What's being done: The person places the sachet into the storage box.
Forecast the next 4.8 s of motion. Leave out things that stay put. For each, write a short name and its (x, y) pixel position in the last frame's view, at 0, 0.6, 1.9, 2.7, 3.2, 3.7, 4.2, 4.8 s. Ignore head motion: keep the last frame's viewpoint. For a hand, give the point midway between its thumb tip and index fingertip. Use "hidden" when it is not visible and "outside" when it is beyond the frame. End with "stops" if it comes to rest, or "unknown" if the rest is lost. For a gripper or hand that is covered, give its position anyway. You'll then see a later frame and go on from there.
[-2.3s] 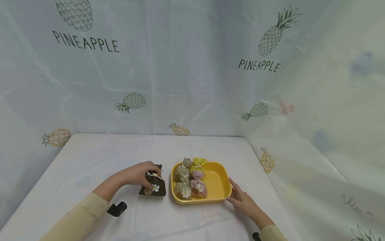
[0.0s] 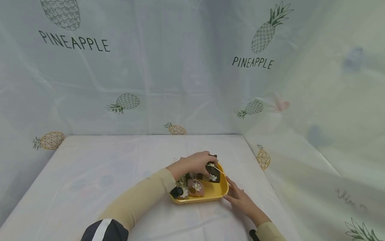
dark brown sachet: (213, 171) (213, 173) (209, 179) (196, 178) stops
left hand: (215, 175) (213, 173) (210, 178) (202, 177) (189, 181) (173, 183) (158, 187) (140, 194)

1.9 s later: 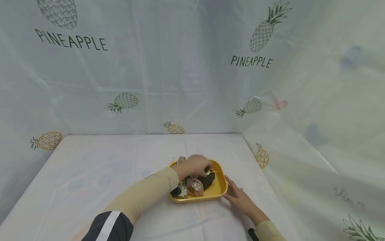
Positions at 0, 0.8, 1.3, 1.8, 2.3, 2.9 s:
dark brown sachet: (208, 178) (194, 177) stops
left hand: (209, 177) (201, 176) (188, 180) (172, 183) (157, 187) (139, 194)

